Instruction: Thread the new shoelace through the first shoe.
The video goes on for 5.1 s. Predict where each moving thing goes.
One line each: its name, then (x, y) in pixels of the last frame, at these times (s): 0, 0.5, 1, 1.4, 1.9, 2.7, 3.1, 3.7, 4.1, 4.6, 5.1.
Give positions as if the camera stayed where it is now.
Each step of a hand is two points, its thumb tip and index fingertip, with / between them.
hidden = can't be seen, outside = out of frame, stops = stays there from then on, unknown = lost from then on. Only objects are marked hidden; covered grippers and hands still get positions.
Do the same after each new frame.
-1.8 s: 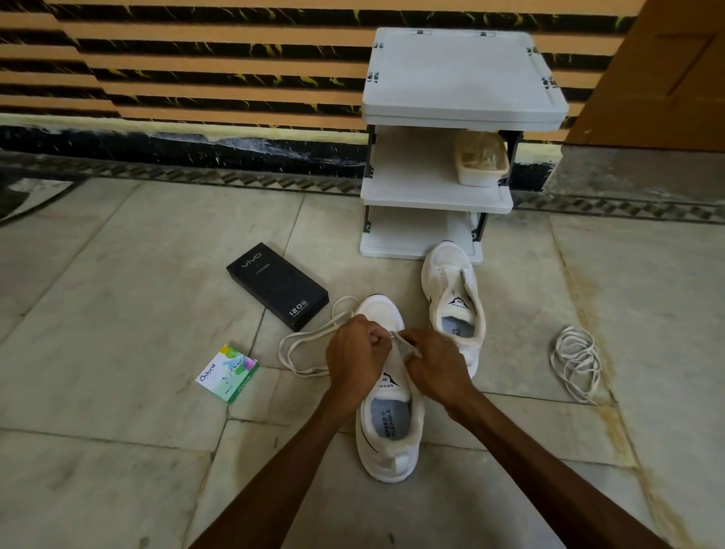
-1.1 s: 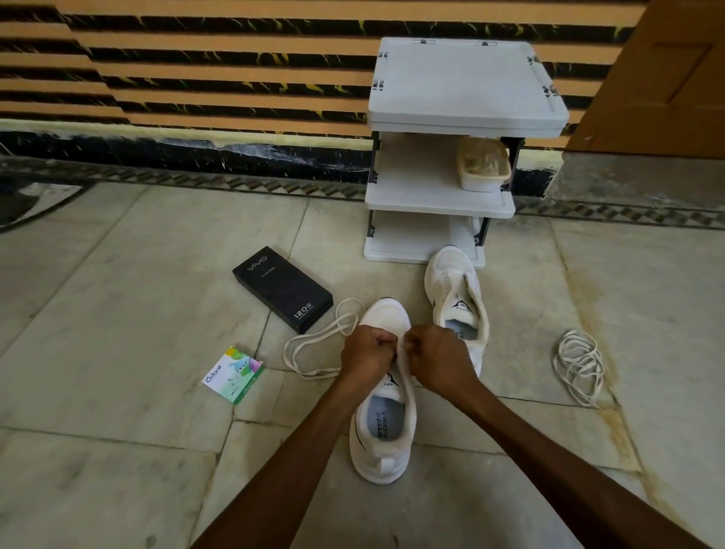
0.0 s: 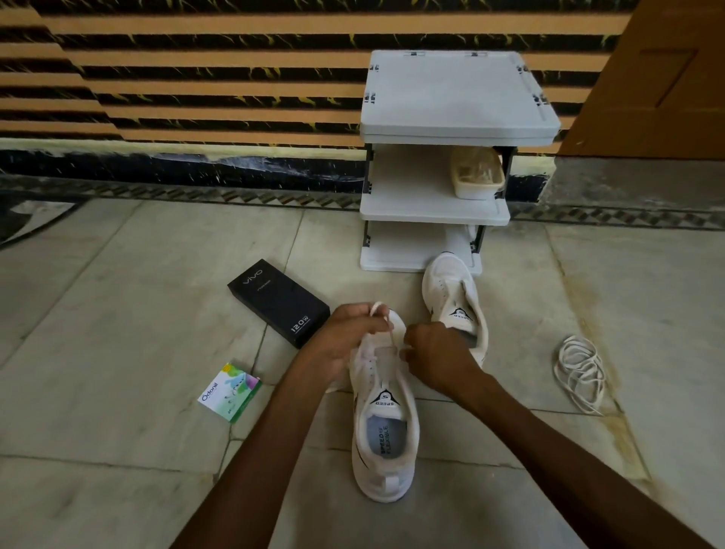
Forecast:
white shoelace: (385, 318) (347, 329) (345, 328) (341, 330) (347, 326) (400, 254) (440, 186) (486, 115) (548, 8) outside outside
left hand: (391, 329)/(395, 318) (387, 372)/(387, 332) (389, 372)/(386, 337) (390, 374)/(385, 339) (392, 371)/(381, 335) (369, 240)/(394, 237) (362, 83)/(391, 92) outside outside outside outside
right hand: (405, 347)/(415, 346) (414, 295)/(404, 300) (411, 293)/(407, 308) (402, 337)/(411, 340) (412, 298)/(423, 313) (423, 214)/(431, 204) (441, 36)/(436, 67) outside outside unknown

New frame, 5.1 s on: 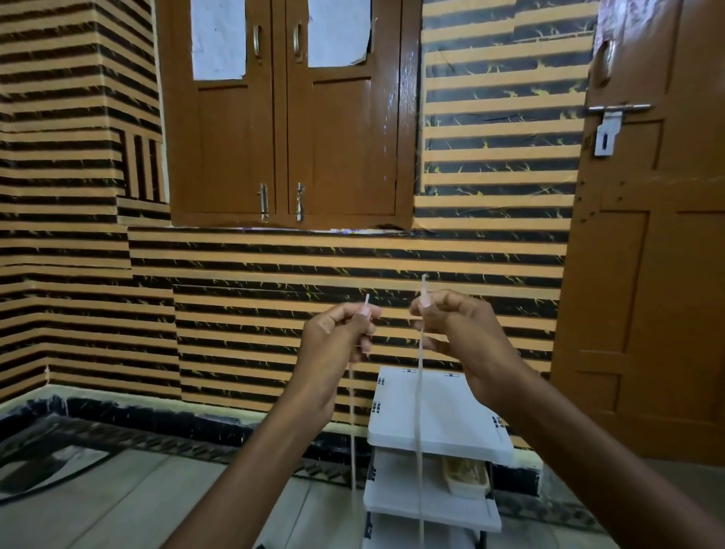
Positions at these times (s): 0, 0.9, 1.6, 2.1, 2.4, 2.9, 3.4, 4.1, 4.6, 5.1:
white shoelace: (419, 419) outside outside outside (402, 538) (403, 378) (395, 360) outside outside outside
left hand: (368, 312)/(382, 311) outside outside outside (364, 423)/(365, 415) (379, 269)/(383, 267) (376, 261)/(381, 258) outside outside outside
right hand: (423, 300)/(410, 303) outside outside outside (391, 424)/(391, 427) (403, 269)/(398, 274) (392, 257)/(386, 258) outside outside outside

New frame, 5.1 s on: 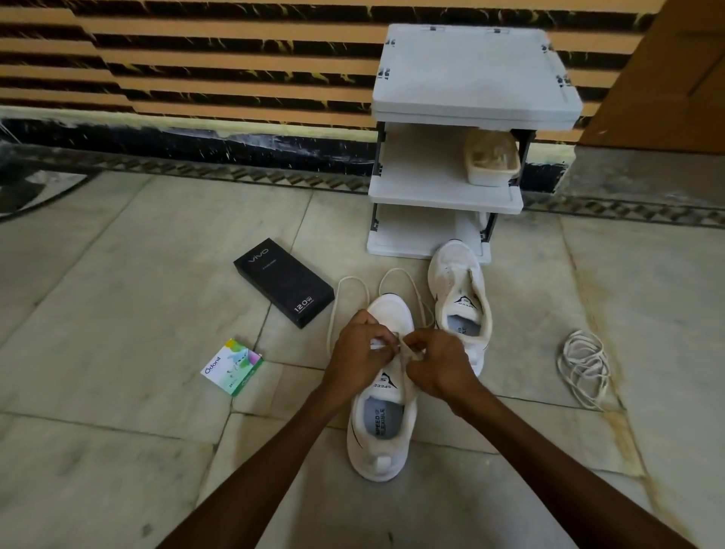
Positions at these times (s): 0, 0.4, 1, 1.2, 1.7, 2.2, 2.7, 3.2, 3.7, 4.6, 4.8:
white shoelace: (379, 294) (379, 293) (420, 281) (415, 325) (407, 324) (412, 316) (417, 377) (416, 375) stops
white sneaker: (461, 303) (461, 303) (461, 303) (461, 303) (461, 303) (461, 303) (461, 303) (461, 303) (467, 292) (494, 308) (495, 308)
left hand: (398, 344)/(397, 343) (392, 351)/(401, 345) (400, 353)/(399, 349) (399, 351)/(399, 354) (396, 355)/(386, 316) (394, 354)/(388, 314) (382, 351)/(385, 319) (375, 350)/(372, 318) (382, 346)/(376, 316) (384, 341)/(383, 312) (384, 339)/(383, 311)
right hand: (408, 362)/(400, 346) (410, 344)/(411, 346) (479, 156)/(474, 147) (411, 278)/(404, 283) (412, 301)/(402, 308) (424, 278)/(416, 288) (434, 369)/(424, 365) (404, 317)/(401, 308) (417, 316)/(419, 313) (451, 290)/(450, 283) (440, 289)/(438, 278)

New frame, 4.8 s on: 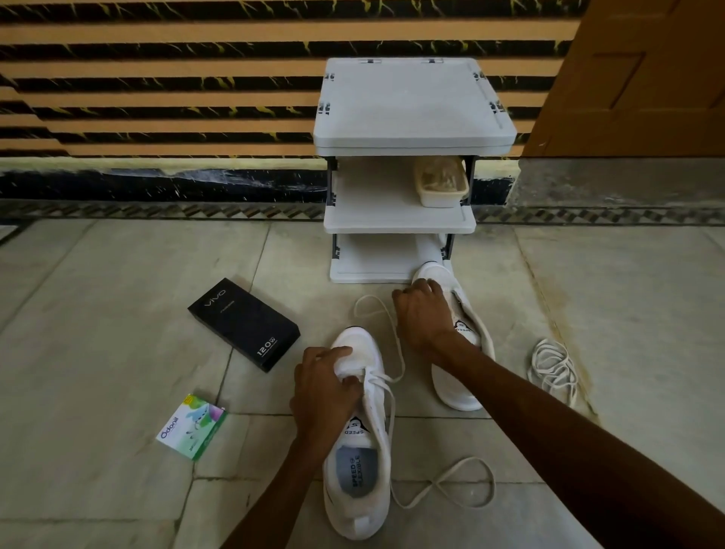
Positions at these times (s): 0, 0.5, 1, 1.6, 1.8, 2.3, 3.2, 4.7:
white shoelace: (393, 402) (398, 377) (392, 399) (392, 438) (392, 435) (404, 355) (407, 339) (308, 311)
white sneaker: (459, 333) (456, 353) stops
left hand: (354, 374)/(350, 346) (378, 312)/(403, 326) (346, 351)/(353, 341) (346, 395)/(339, 388) (328, 394)/(335, 384) (331, 386)/(340, 389) (340, 382)/(344, 385) (248, 224)/(215, 206)
right hand: (406, 315)/(403, 302) (400, 295)/(403, 290) (375, 356)/(371, 345) (357, 380)/(355, 386) (352, 379)/(351, 387) (345, 383)/(343, 383) (357, 390)/(349, 383) (353, 391)/(353, 367)

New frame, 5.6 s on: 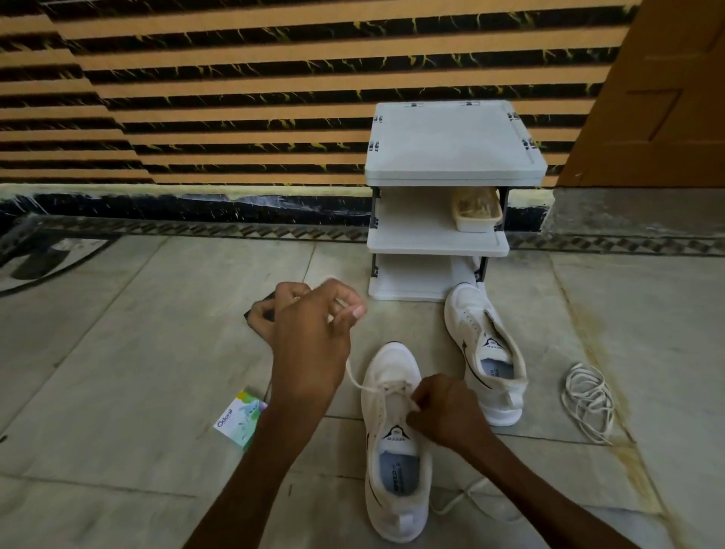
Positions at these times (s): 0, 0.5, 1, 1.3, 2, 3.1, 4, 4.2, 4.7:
white shoelace: (357, 383) (407, 397) (412, 400) (414, 399) (434, 402) (436, 383) (458, 493) (452, 490) (465, 411)
left hand: (360, 301)/(358, 300) (377, 388)/(398, 394) (401, 396)/(395, 339) (407, 392)/(393, 347) (408, 412)/(380, 357) (401, 406)/(399, 375) (390, 396)/(379, 377) (387, 394)/(377, 375) (426, 383)/(431, 373)
right hand: (411, 415)/(416, 405) (426, 422)/(415, 411) (425, 422)/(416, 408) (418, 415)/(414, 406) (464, 311)/(457, 313) (479, 263)/(482, 259) (434, 383)/(434, 393) (418, 406)/(426, 408) (415, 327)/(430, 361)

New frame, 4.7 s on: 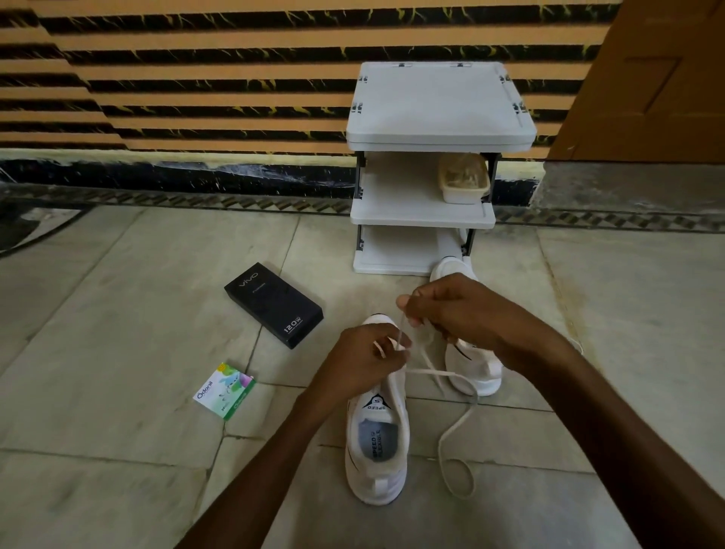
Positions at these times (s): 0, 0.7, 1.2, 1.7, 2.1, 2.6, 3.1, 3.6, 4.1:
white shoelace: (442, 379) (436, 378) (422, 365) (437, 430) (437, 434) (437, 437) (445, 390) (451, 384) (463, 403)
left hand: (406, 353)/(411, 343) (389, 333)/(402, 342) (375, 332)/(387, 350) (357, 347)/(367, 310) (365, 357)/(360, 344) (349, 380)/(356, 365) (354, 371)/(360, 368) (334, 353)/(336, 351) (351, 379)/(357, 383)
right hand: (392, 295)/(407, 329) (406, 327)/(399, 332) (414, 312)/(405, 315) (385, 339)/(382, 315) (384, 347)/(371, 344) (370, 366)/(364, 365) (362, 364)/(364, 369) (370, 370)/(365, 360) (381, 382)/(383, 366)

